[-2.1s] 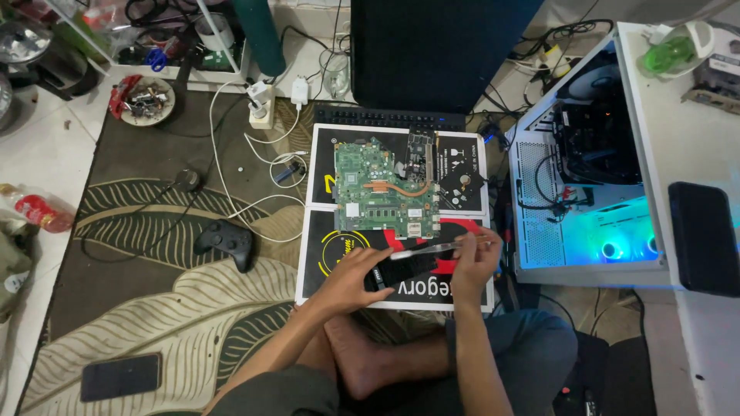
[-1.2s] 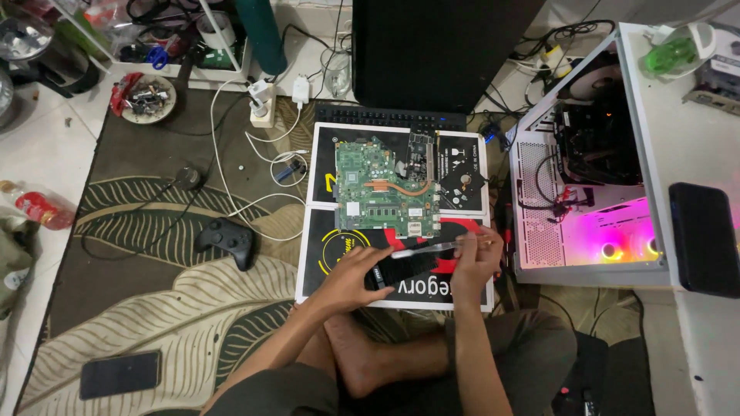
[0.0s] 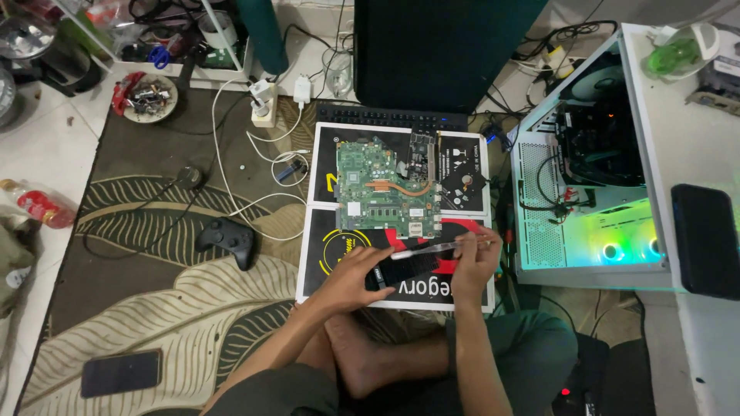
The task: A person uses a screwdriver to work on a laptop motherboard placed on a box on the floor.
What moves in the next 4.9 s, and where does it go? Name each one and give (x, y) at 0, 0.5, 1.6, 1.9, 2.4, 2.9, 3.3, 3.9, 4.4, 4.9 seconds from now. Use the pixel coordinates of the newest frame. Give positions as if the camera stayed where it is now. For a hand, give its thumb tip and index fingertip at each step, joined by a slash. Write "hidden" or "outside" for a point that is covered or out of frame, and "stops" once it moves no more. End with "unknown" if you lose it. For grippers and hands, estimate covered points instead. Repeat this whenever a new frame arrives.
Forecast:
right hand: (455, 243)/(462, 235) (463, 237)/(473, 230) (461, 239)/(468, 231) (464, 238)/(472, 231) (469, 238)/(479, 232) (458, 238)/(469, 231) (469, 235)/(477, 229) (469, 236)/(479, 229) (458, 235)/(467, 231) (460, 238)/(467, 236)

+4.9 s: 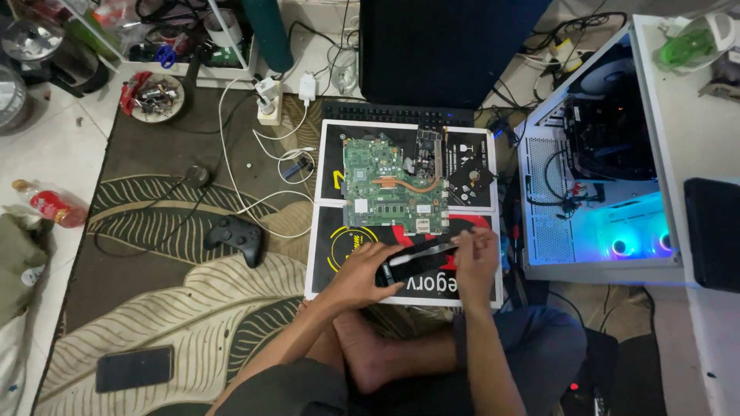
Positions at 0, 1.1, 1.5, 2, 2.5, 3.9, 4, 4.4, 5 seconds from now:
black finned heatsink: (412, 263) (410, 260) (406, 261) (207, 256) outside (393, 249) (391, 250) (393, 263) (392, 264)
clear-handled toothbrush: (437, 248) (466, 241) (473, 237) (470, 220) (468, 214) (435, 224) (433, 228) (445, 231) (451, 227)
left hand: (401, 287)/(403, 247) (399, 288)/(400, 247) (394, 286)/(395, 243) (213, 286)/(138, 238) outside (414, 211)/(422, 242) (411, 213)/(417, 244) (411, 220)/(414, 253) (408, 224)/(413, 256)
right hand: (469, 231)/(477, 229) (494, 237)/(501, 233) (511, 228)/(519, 230) (506, 218)/(511, 216) (503, 213)/(505, 213) (468, 199)/(463, 204) (467, 201)/(461, 206) (484, 204)/(480, 206) (490, 201)/(474, 214)

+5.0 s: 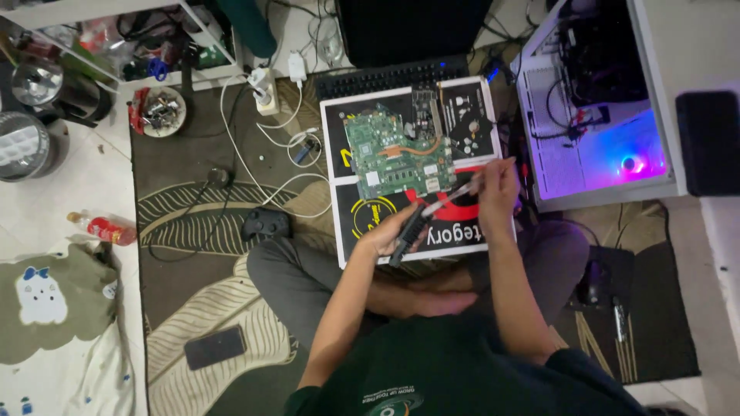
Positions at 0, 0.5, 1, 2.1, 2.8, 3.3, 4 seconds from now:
clear-handled toothbrush: (457, 193) (449, 194) (438, 205) (445, 197) (459, 194) (446, 206) (450, 201)
left hand: (417, 195)/(426, 223) (421, 193)/(428, 216) (419, 193)/(426, 217) (420, 196)/(426, 216) (422, 206)/(426, 206) stops
right hand: (491, 163)/(477, 177) (482, 163)/(476, 170) (473, 175)/(469, 179) (477, 168)/(473, 177) (489, 168)/(483, 177) (478, 175)/(476, 182) (484, 169)/(478, 179)

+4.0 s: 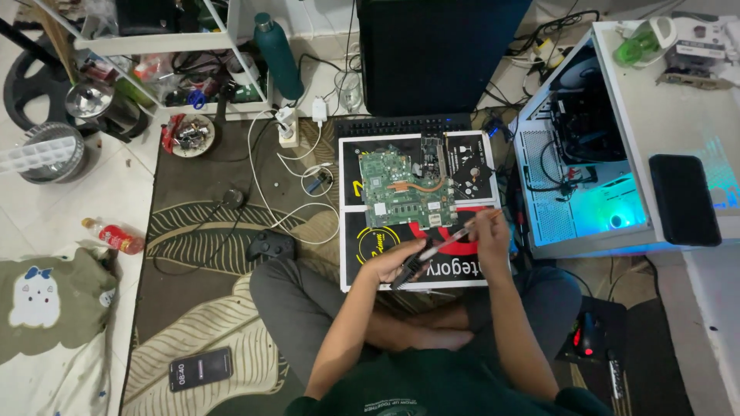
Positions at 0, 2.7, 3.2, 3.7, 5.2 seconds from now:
black finned heatsink: (410, 265) (433, 268) (433, 268) (433, 268) (416, 251)
clear-handled toothbrush: (452, 238) (455, 283) (453, 283) (454, 286) (463, 265)
smartphone with brown edge: (201, 369) hidden hidden hidden (217, 370)
right hand: (483, 210)/(478, 219) (438, 245)/(459, 243) (438, 244)/(456, 242) (439, 247)/(459, 245) (485, 233)/(493, 228)

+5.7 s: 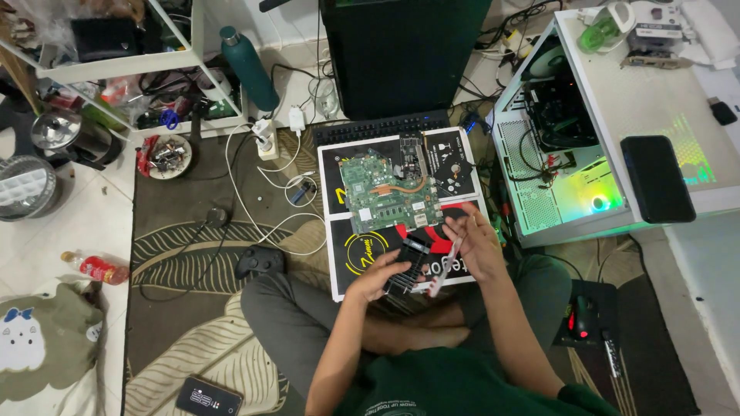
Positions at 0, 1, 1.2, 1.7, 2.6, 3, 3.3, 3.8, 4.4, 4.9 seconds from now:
clear-handled toothbrush: (449, 261) (433, 252) (437, 249) (448, 242) (441, 246) (445, 238) (446, 234) (436, 252) stops
left hand: (410, 265)/(414, 255) (413, 261)/(412, 245) (413, 262)/(416, 251) (412, 259)/(415, 252) (406, 253)/(408, 250) stops

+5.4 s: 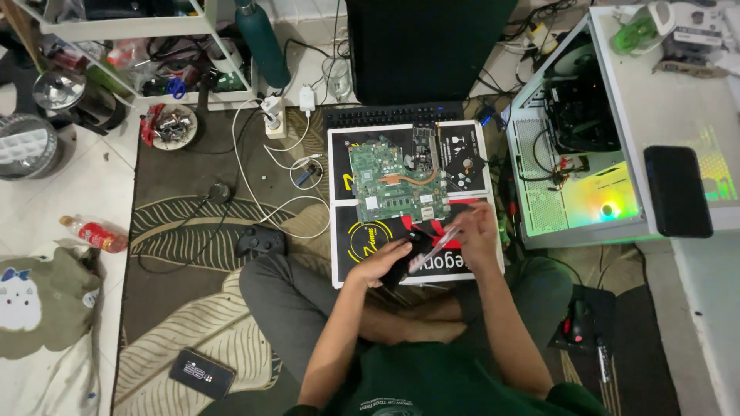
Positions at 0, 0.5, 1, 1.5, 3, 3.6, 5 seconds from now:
black finned heatsink: (405, 259) (404, 258) (403, 251) (405, 258) (417, 248) (477, 274) (469, 273)
clear-handled toothbrush: (439, 244) (449, 236) (444, 243) (450, 242) (486, 240) (460, 208) (468, 210)
left hand: (410, 243)/(409, 240) (408, 245)/(413, 242) (410, 237)/(406, 236) (411, 243)/(412, 240) (434, 256)/(420, 229) (470, 284)/(478, 263) (461, 279)/(472, 261)
right hand: (469, 213)/(477, 205) (474, 211)/(483, 204) (467, 220)/(465, 215) (478, 220)/(485, 214) (519, 196)/(516, 197) (515, 198)/(510, 203) (522, 187)/(517, 195)

